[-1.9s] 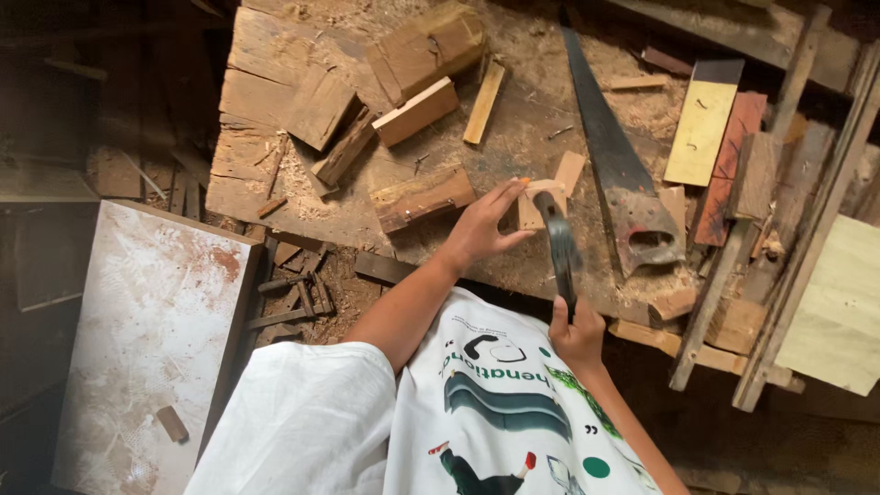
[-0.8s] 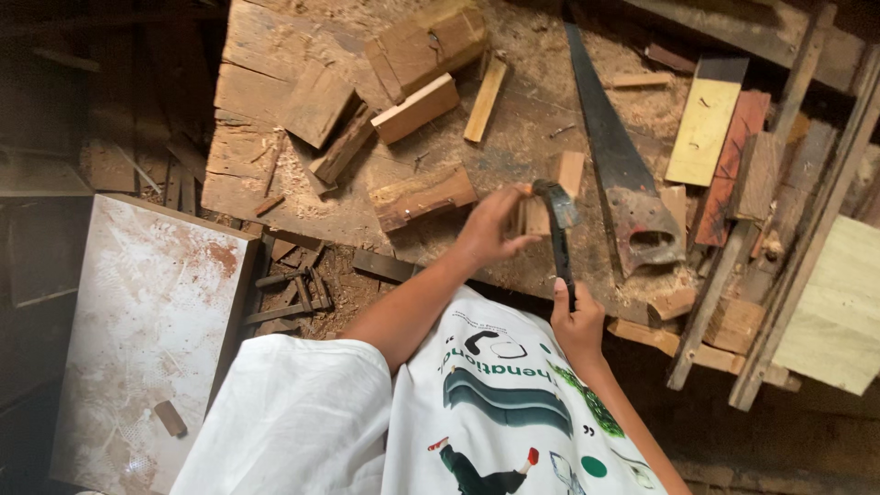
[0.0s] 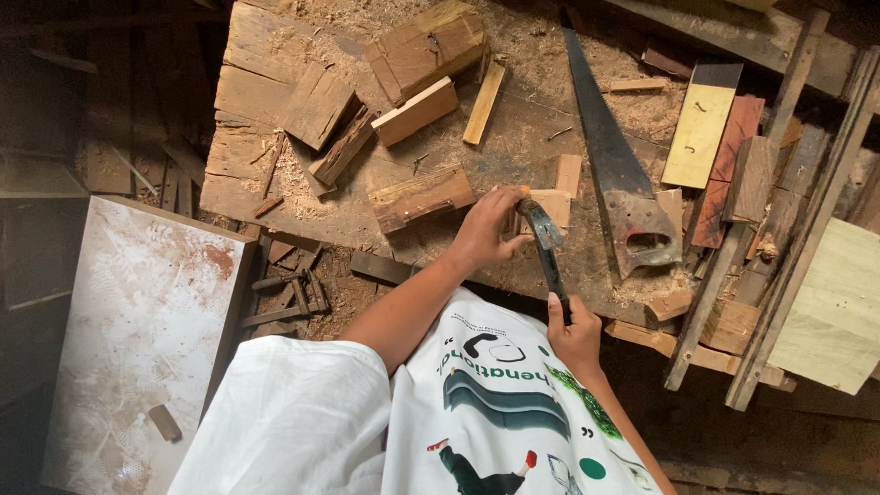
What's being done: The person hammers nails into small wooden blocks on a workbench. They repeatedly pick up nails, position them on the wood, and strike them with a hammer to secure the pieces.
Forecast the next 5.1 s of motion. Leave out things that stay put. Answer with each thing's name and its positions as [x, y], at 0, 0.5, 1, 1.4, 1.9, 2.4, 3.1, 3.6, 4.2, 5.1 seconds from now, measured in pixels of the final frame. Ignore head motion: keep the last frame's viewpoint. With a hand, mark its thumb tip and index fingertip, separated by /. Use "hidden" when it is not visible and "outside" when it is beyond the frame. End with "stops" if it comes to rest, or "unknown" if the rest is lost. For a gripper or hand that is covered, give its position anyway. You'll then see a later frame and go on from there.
claw hammer with black handle: [547, 254] [551, 254] [578, 233] [590, 225] [588, 239] [575, 237] [558, 238] [535, 242] [518, 245] [528, 249]
small wooden box assembly: [545, 210] [546, 211] [542, 204] [534, 202] [527, 209] [516, 215] [516, 209] [520, 213] [508, 206] [510, 212]
left hand: [529, 241]/[524, 190] [527, 240]/[523, 189] [538, 221]/[529, 168] [506, 200]/[516, 176] [493, 210]/[512, 187] [497, 226]/[510, 180] [513, 205]/[500, 183] [508, 212]/[504, 184] [480, 185]/[491, 187] [476, 195]/[484, 195]
right hand: [550, 294]/[555, 304] [557, 300]/[564, 310] [574, 283]/[570, 302] [589, 273]/[582, 298] [584, 293]/[575, 313] [575, 290]/[575, 310] [566, 288]/[574, 292] [557, 288]/[576, 296] [551, 291]/[570, 288] [560, 297]/[578, 286]

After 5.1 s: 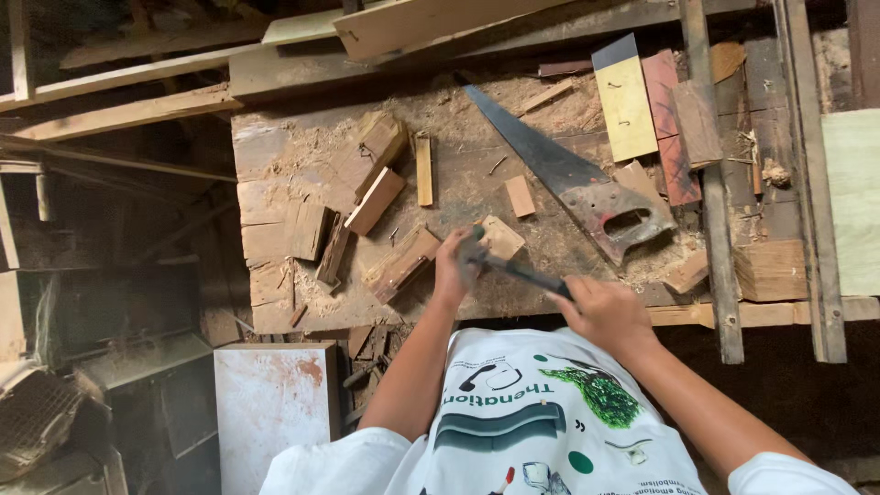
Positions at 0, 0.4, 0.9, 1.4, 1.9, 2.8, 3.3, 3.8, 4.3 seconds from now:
claw hammer with black handle: [509, 267] [507, 267] [515, 260] [513, 265] [565, 252] [522, 275] [518, 266] [517, 272] [519, 264]
small wooden box assembly: [500, 239] [500, 242] [503, 240] [503, 231] [496, 230] [477, 252] stops
left hand: [463, 237]/[472, 234] [476, 256]/[480, 244] [479, 252]/[480, 243] [490, 254]/[474, 223] [498, 245]/[481, 210] [486, 274]/[476, 222] [479, 269]/[483, 221] [478, 273]/[478, 227] [482, 272]/[478, 231]
right hand: [557, 300]/[571, 283] [553, 303]/[572, 291] [556, 303]/[577, 293] [550, 302]/[568, 298] [571, 306]/[579, 312] [531, 313]/[539, 280] stops

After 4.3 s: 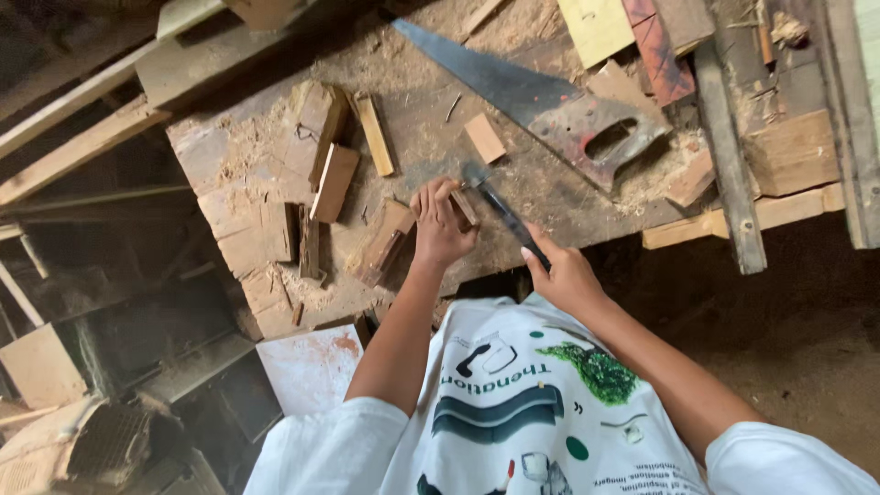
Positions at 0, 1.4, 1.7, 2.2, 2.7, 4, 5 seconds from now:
claw hammer with black handle: [505, 213] [502, 221] [501, 218] [500, 217] [535, 194] [494, 199] [493, 207]
small wooden box assembly: [461, 209] [458, 211] [463, 208] [461, 207] [469, 188] [487, 186] [490, 186]
left hand: [475, 227]/[455, 188] [471, 230]/[435, 185] [472, 232]/[439, 189] [473, 233]/[441, 189] [479, 213]/[445, 173] stops
right hand: [525, 257]/[525, 222] [524, 262]/[524, 226] [521, 262]/[521, 226] [520, 262]/[522, 227] [556, 241]/[561, 213] [539, 245]/[526, 204] [556, 238]/[526, 202]

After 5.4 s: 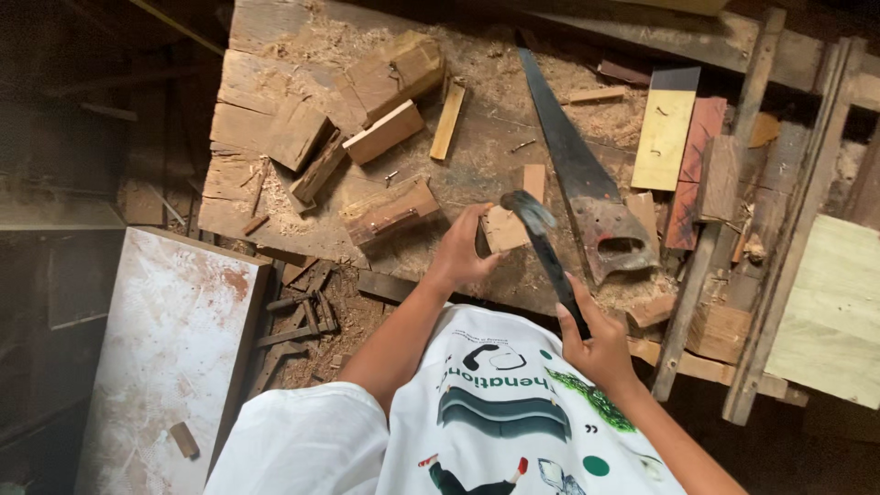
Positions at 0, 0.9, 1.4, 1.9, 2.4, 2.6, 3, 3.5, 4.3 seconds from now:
claw hammer with black handle: [545, 250] [544, 249] [578, 239] [575, 239] [586, 224] [576, 241] [574, 238] [559, 244] [552, 247]
small wooden box assembly: [505, 228] [504, 231] [504, 227] [503, 224] [503, 210] [502, 212] [486, 203] [484, 195] [484, 195]
left hand: [505, 252]/[489, 205] [504, 256]/[486, 207] [504, 253]/[483, 207] [504, 249]/[482, 203] [512, 228]/[480, 201] [492, 192]/[480, 213] [514, 192]/[463, 217] [394, 183]/[396, 170] [399, 179]/[399, 172]
right hand: [561, 306]/[568, 270] [563, 301]/[568, 266] [579, 297]/[591, 263] [574, 293]/[585, 255] [583, 286]/[582, 260] [569, 291]/[571, 272] [560, 290]/[561, 300] [541, 294]/[542, 298] [532, 297]/[533, 302]

